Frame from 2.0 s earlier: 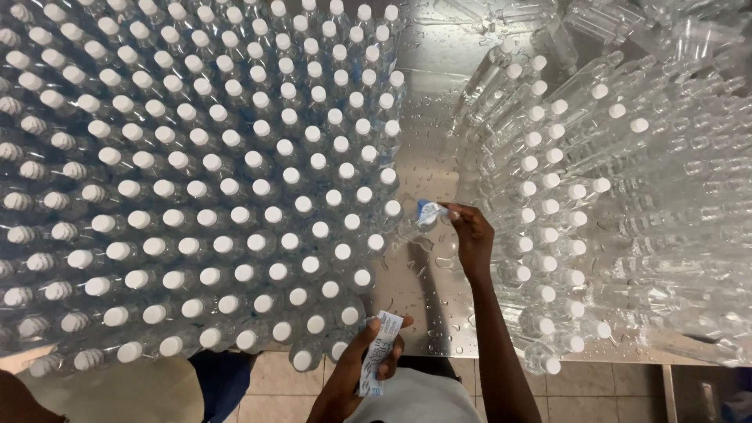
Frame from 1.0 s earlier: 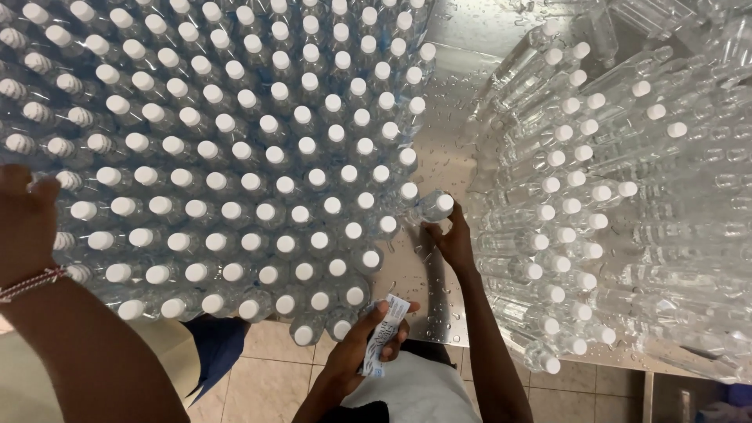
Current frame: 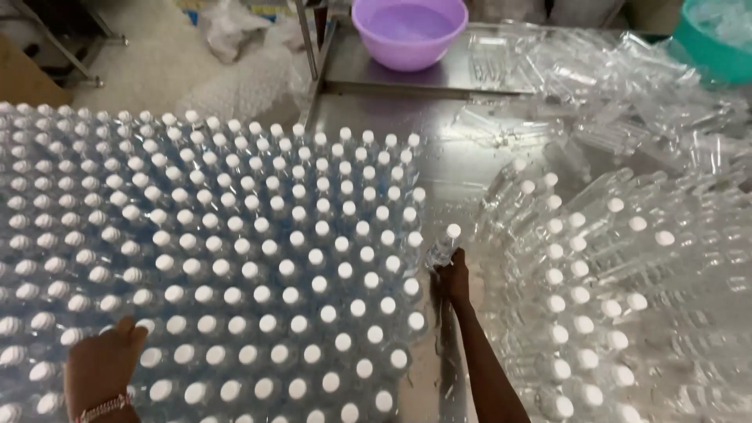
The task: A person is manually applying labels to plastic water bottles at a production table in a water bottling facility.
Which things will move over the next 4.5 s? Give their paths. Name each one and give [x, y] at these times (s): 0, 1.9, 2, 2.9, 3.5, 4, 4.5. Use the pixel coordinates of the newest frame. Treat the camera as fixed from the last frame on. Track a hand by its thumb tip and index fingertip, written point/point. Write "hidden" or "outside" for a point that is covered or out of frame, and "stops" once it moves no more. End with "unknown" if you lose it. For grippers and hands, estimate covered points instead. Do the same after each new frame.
clear water bottle with white cap: hidden [454, 271] [440, 308] [427, 346] [427, 346] [427, 347] [435, 330]
right hand: [436, 262]/[447, 249] [449, 271]/[461, 263] [439, 304]/[450, 301] outside/[437, 405] [451, 354]/[451, 340] [425, 363]/[451, 324] [432, 349]/[433, 336]

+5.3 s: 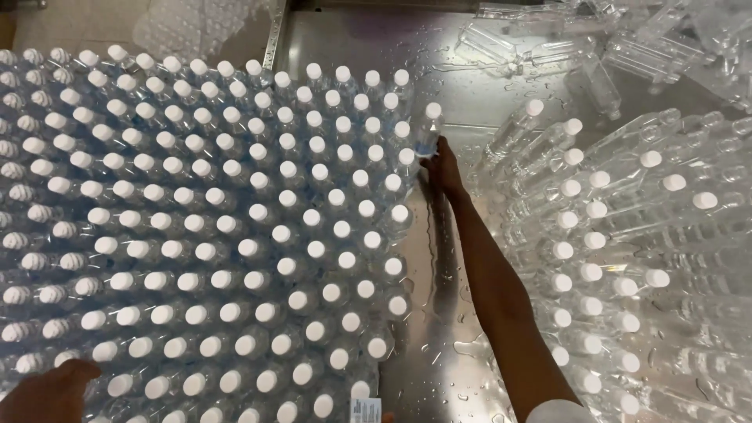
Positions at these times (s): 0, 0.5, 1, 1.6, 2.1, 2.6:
stack of blue and white labels: [365, 411] [383, 411] [408, 410] outside outside outside
clear water bottle with white cap: [513, 133] [491, 185] [470, 232] [457, 351] stops
blue and white label sleeve: hidden hidden hidden hidden outside [463, 346]
right hand: [419, 159]/[427, 138] [502, 120]/[550, 77] [461, 236]/[473, 204] [451, 410]/[446, 380] outside/[460, 422] [479, 360]/[484, 344]

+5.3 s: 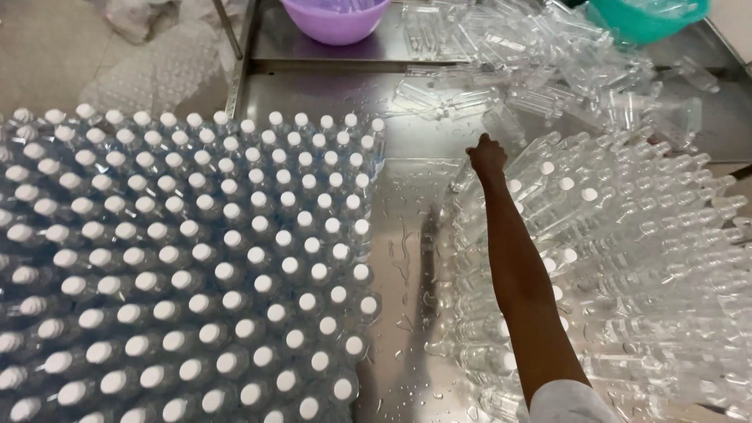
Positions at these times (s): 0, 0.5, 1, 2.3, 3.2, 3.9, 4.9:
clear water bottle with white cap: [471, 172] [416, 276] [426, 385] [426, 385] [420, 370] [415, 334] [385, 196]
clear water bottle with white cap: hidden hidden hidden hidden hidden [491, 271] [482, 254]
blue and white label sleeve: hidden hidden hidden [432, 369] [425, 358] [413, 325] hidden
right hand: [465, 148]/[481, 142] [418, 269]/[421, 253] outside/[408, 411] [452, 367]/[454, 355] [417, 375]/[438, 336] [405, 339]/[417, 324] [451, 205]/[458, 192]

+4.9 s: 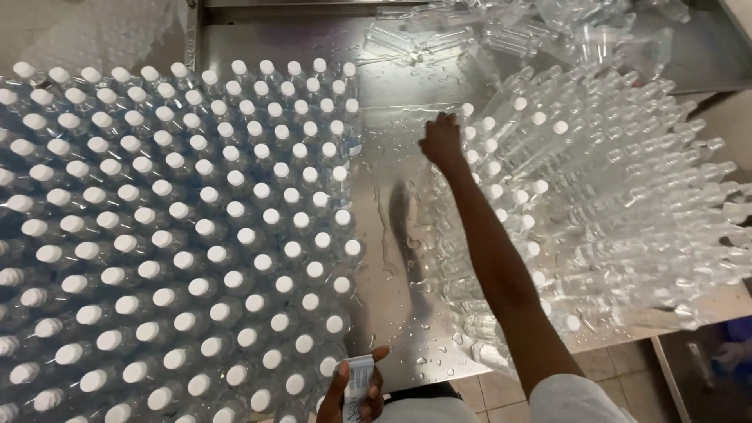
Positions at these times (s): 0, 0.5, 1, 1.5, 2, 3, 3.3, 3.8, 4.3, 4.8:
stack of blue and white labels: [357, 388] outside outside outside [389, 421] [388, 394] [389, 398] [386, 401] [378, 416] outside
clear water bottle with white cap: [454, 182] [450, 176] [404, 268] [419, 272] [408, 277] stops
blue and white label sleeve: hidden hidden hidden hidden hidden [433, 281] [423, 270] [414, 273] [413, 271] [407, 274]
left hand: [343, 363]/[385, 350] [351, 389]/[393, 374] [357, 399]/[401, 386] [367, 390]/[409, 382] [387, 386]/[408, 391] [382, 362]/[417, 355] [382, 364]/[416, 357] [377, 367]/[412, 360] [370, 380]/[406, 373] [358, 392]/[396, 381]
right hand: [423, 141]/[430, 128] [442, 160]/[453, 160] [405, 267]/[412, 252] [417, 272]/[414, 258] [398, 384]/[392, 375] [437, 259]/[432, 255] [441, 255]/[436, 250] [433, 283]/[430, 268] [407, 288]/[432, 254] [400, 292]/[412, 269]

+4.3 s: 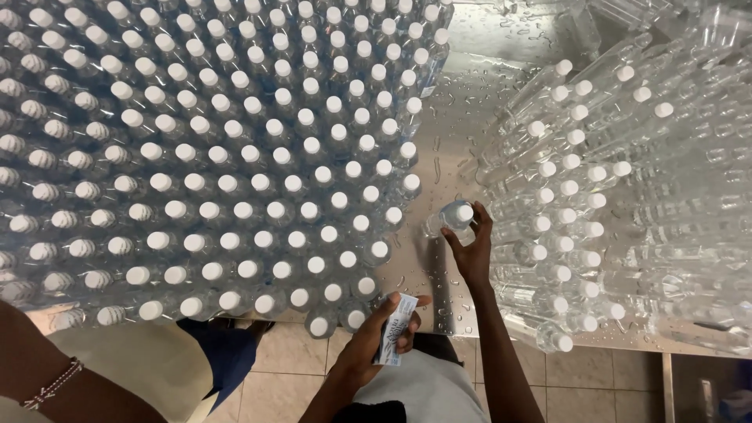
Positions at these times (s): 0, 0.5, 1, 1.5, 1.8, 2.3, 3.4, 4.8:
stack of blue and white labels: [396, 329] [386, 334] [383, 337] [350, 340] [340, 342] [369, 333] [410, 330] [341, 307]
clear water bottle with white cap: [450, 219] [448, 219] [446, 219] [445, 133] [419, 95] [429, 100] stops
clear water bottle with white cap: [509, 148] [509, 148] [509, 148] [509, 148] [509, 148] [518, 134] [449, 245] [449, 245]
blue and white label sleeve: [455, 215] [444, 220] [441, 221] [440, 143] [415, 112] hidden hidden hidden
left hand: [396, 294]/[429, 300] [384, 302]/[418, 304] [382, 302]/[418, 305] [339, 319]/[380, 310] [328, 317]/[368, 311] [366, 298]/[406, 300] [421, 293]/[435, 310] [325, 277]/[370, 268]
right hand: [444, 230]/[478, 202] [433, 236]/[449, 217] [432, 233]/[448, 216] [426, 153]/[448, 138] [415, 128]/[422, 112] [524, 125]/[534, 113] [424, 303]/[426, 293] [496, 242]/[497, 231]

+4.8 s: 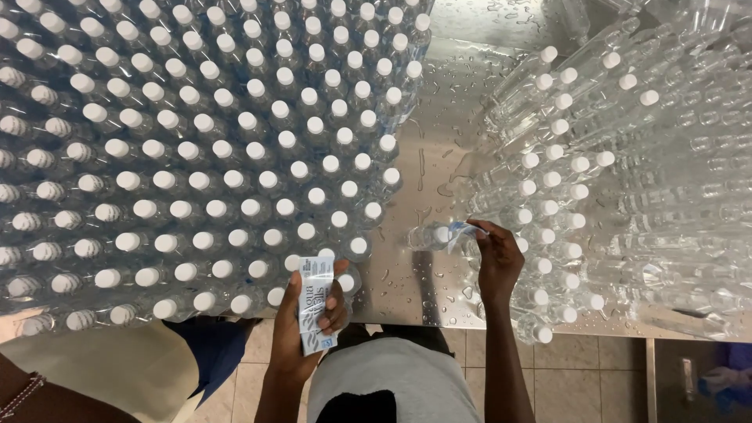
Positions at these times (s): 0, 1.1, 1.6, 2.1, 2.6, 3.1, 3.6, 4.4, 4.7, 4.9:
stack of blue and white labels: [316, 303] [349, 305] [358, 306] [358, 310] [355, 313] [353, 315] [357, 323] [323, 318] [331, 319] [335, 316]
clear water bottle with white cap: [429, 237] [429, 237] [429, 237] [429, 237] [429, 237] [429, 237] [432, 236] [415, 130] [409, 115] [409, 115]
blue and white label sleeve: [462, 233] [454, 234] [462, 216] [464, 224] [440, 227] [442, 232] [427, 236] [410, 138] [403, 128] [403, 128]
left hand: [299, 274]/[346, 263] [340, 275]/[384, 269] [348, 274]/[393, 271] [350, 280]/[393, 277] [347, 283]/[391, 278] [345, 286]/[390, 282] [349, 293]/[392, 290] [310, 296]/[354, 288] [317, 290]/[358, 281] [325, 284]/[366, 280]
right hand: [476, 233]/[478, 223] [475, 228]/[473, 229] [476, 225]/[480, 217] [464, 226]/[468, 230] [444, 245]/[453, 232] [428, 248]/[469, 216] [416, 248]/[429, 230] [397, 151]/[422, 132] [415, 156]/[434, 133] [505, 161]/[519, 152]

